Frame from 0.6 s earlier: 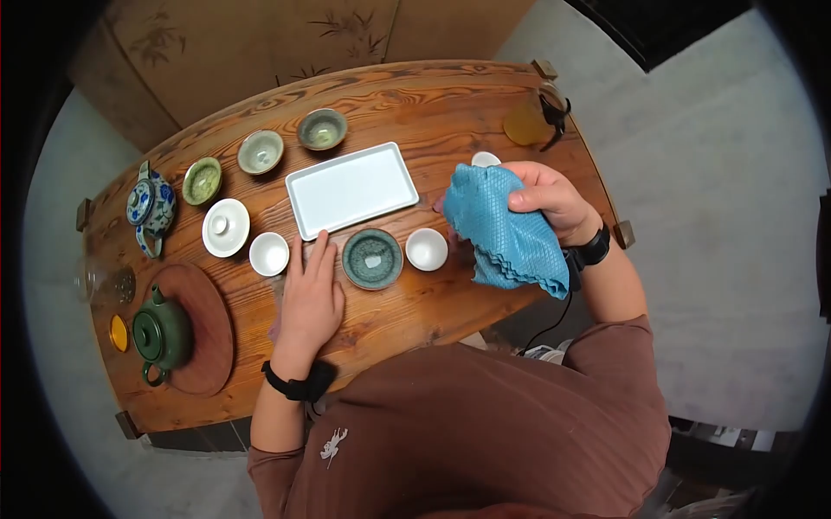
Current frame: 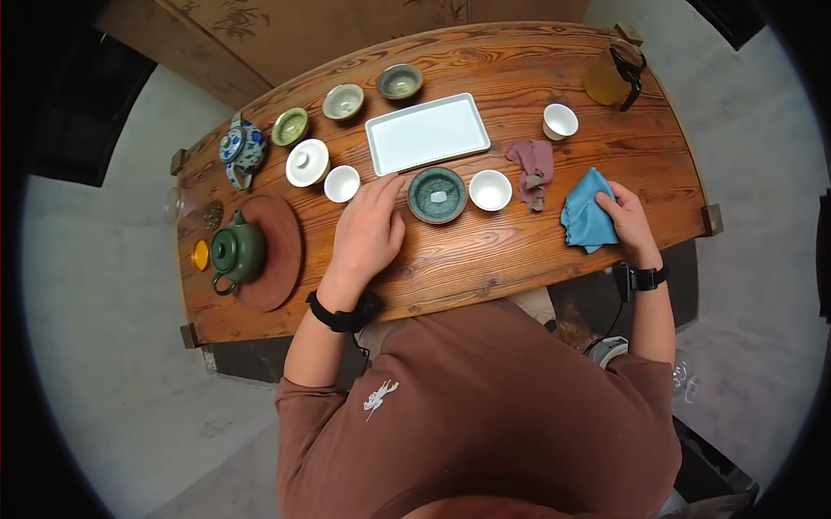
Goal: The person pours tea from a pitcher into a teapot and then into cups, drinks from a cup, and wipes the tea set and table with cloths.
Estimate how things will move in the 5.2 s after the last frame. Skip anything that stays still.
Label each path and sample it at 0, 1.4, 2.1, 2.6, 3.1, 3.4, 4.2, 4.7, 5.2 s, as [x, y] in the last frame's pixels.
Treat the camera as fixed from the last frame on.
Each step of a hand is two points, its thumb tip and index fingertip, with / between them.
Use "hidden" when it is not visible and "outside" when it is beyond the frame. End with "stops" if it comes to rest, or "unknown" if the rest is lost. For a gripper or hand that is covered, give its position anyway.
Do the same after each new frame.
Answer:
blue cloth: [588, 213] [596, 193] [364, 139] [378, 153] [430, 129] [477, 102] [591, 192] [579, 181] [571, 179]
small white teacup: [341, 184] [363, 188] [342, 183] [342, 183] [342, 183] [342, 183] [385, 142] stops
left hand: [396, 216]/[401, 179] [369, 197]/[364, 168] [385, 201]/[388, 178] [394, 196]/[395, 179] [394, 196]/[398, 180] [379, 193]/[378, 161] [397, 153]/[392, 123] [401, 144]/[399, 118] [497, 220]/[512, 175]
right hand: [597, 195]/[588, 188] [606, 184]/[599, 172] [397, 133]/[389, 131] [422, 144]/[407, 150] [465, 117]/[462, 121] [532, 98]/[521, 104] [589, 179]/[576, 175] [583, 164]/[585, 156] [565, 143]/[565, 85]

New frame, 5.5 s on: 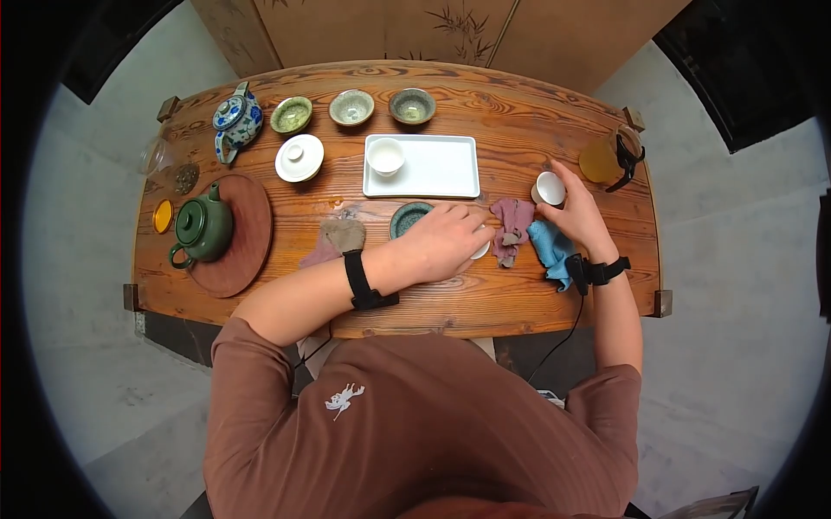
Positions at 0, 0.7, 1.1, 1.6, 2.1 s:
small white teacup: [475, 243] [435, 147] [429, 150] stops
small white teacup: [548, 189] [507, 160] [487, 153] [466, 161] [465, 167]
left hand: [468, 259]/[489, 232] [438, 161]/[446, 124] [434, 166]/[440, 120] [394, 201]/[391, 136] [393, 277]/[389, 223]
right hand: [541, 207]/[556, 162] [503, 178]/[512, 125] [482, 170]/[489, 119] [460, 178]/[464, 133] [549, 250]/[561, 218]

